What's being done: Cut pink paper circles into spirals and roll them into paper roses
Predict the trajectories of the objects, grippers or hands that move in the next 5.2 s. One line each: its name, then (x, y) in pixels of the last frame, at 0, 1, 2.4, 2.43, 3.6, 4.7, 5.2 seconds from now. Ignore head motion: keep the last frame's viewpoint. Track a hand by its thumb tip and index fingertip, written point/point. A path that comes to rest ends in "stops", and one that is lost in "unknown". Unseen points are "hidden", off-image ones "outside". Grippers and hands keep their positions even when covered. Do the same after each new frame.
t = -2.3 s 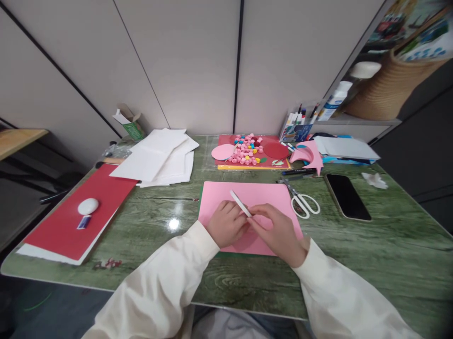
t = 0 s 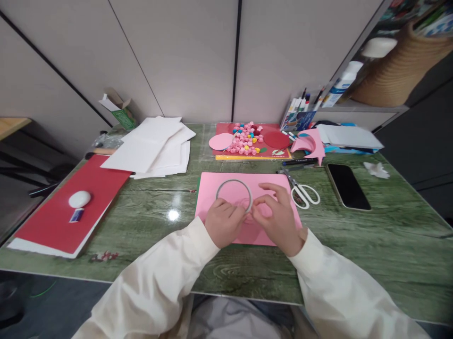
white tape roll: (234, 198) (200, 184) stops
small white piece of tape: hidden (243, 215) (252, 206) (252, 207) hidden hidden hidden
left hand: (250, 216)/(244, 221) (245, 215)/(242, 220) (250, 232)/(251, 213) (250, 231)/(251, 213) (250, 229)/(254, 212) (251, 226)/(253, 211) (251, 229)/(255, 214)
right hand: (255, 203)/(255, 204) (251, 215)/(241, 212) (248, 199)/(251, 203) (248, 199)/(250, 204) (248, 202)/(250, 207) (261, 211)/(251, 208) (266, 211)/(251, 206)

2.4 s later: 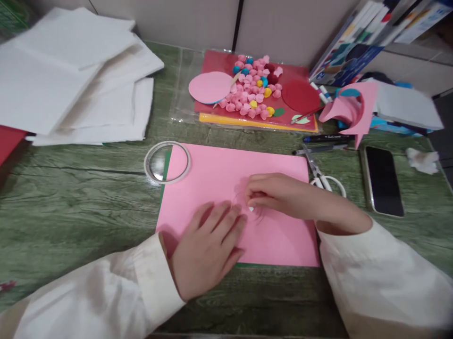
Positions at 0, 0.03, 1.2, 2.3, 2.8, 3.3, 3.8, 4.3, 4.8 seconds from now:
left hand: (243, 250)/(248, 219) (243, 250)/(248, 219) (244, 246)/(252, 218) (246, 241)/(251, 215) (245, 245)/(254, 222) (245, 187)/(250, 181) (247, 188)/(251, 184) (252, 187)/(253, 186) (235, 191)/(238, 182)
right hand: (248, 201)/(250, 206) (247, 201)/(249, 207) (245, 203)/(247, 208) (264, 217)/(248, 209) (272, 216)/(249, 208) (270, 224)/(249, 209) (264, 226)/(250, 213) (262, 218)/(250, 218) (272, 187)/(268, 185)

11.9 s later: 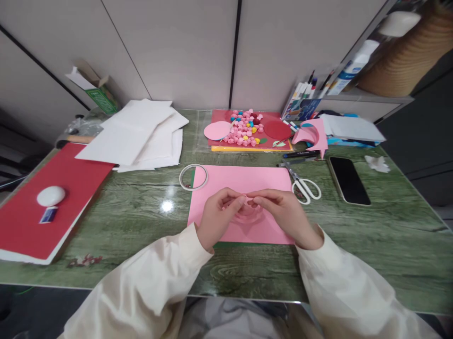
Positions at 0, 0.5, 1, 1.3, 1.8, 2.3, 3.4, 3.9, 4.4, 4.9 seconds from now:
left hand: (245, 199)/(244, 202) (245, 199)/(244, 202) (246, 199)/(245, 202) (246, 199)/(245, 201) (248, 200)/(246, 204) (249, 204)/(248, 206) (255, 218)/(255, 209) (257, 220)/(259, 211) (263, 222)/(258, 220) (260, 221)/(256, 226)
right hand: (253, 199)/(247, 196) (251, 200)/(247, 199) (252, 201)/(247, 201) (250, 202)/(248, 201) (250, 203)/(251, 204) (250, 205)/(255, 207) (249, 208)/(259, 208) (247, 212)/(262, 211) (249, 220)/(265, 217) (244, 223)/(264, 219)

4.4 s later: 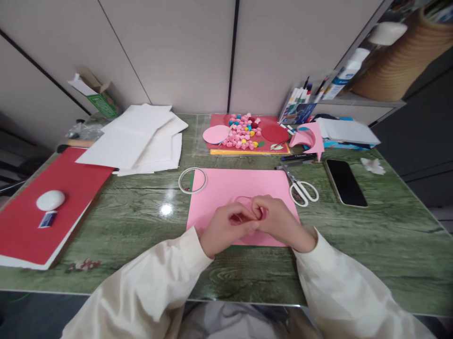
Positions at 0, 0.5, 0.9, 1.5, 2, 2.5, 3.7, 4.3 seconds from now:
left hand: (261, 225)/(256, 223) (258, 224)/(255, 229) (251, 212)/(252, 212) (253, 213)/(255, 211) (245, 207)/(248, 200) (245, 206)/(247, 199) (240, 209)/(239, 185) (249, 211)/(245, 198)
right hand: (248, 222)/(263, 219) (242, 226)/(262, 222) (247, 213)/(254, 212) (249, 211)/(255, 208) (250, 204)/(252, 203) (250, 207)/(249, 205) (256, 202)/(247, 198) (251, 208)/(249, 209)

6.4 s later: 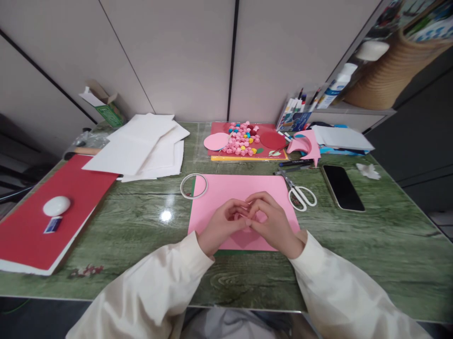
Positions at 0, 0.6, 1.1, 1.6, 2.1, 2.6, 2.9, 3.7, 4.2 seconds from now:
left hand: (253, 222)/(249, 209) (247, 214)/(243, 204) (246, 212)/(241, 201) (250, 217)/(246, 206) (247, 215)/(244, 204) (246, 212)/(242, 201) (248, 214)/(244, 204) (250, 218)/(246, 207) (247, 214)/(243, 203)
right hand: (246, 218)/(251, 222) (248, 213)/(245, 214) (248, 211)/(237, 207) (246, 214)/(248, 217) (247, 214)/(245, 213) (248, 212)/(236, 207) (247, 212)/(241, 211) (247, 216)/(247, 217) (249, 214)/(237, 209)

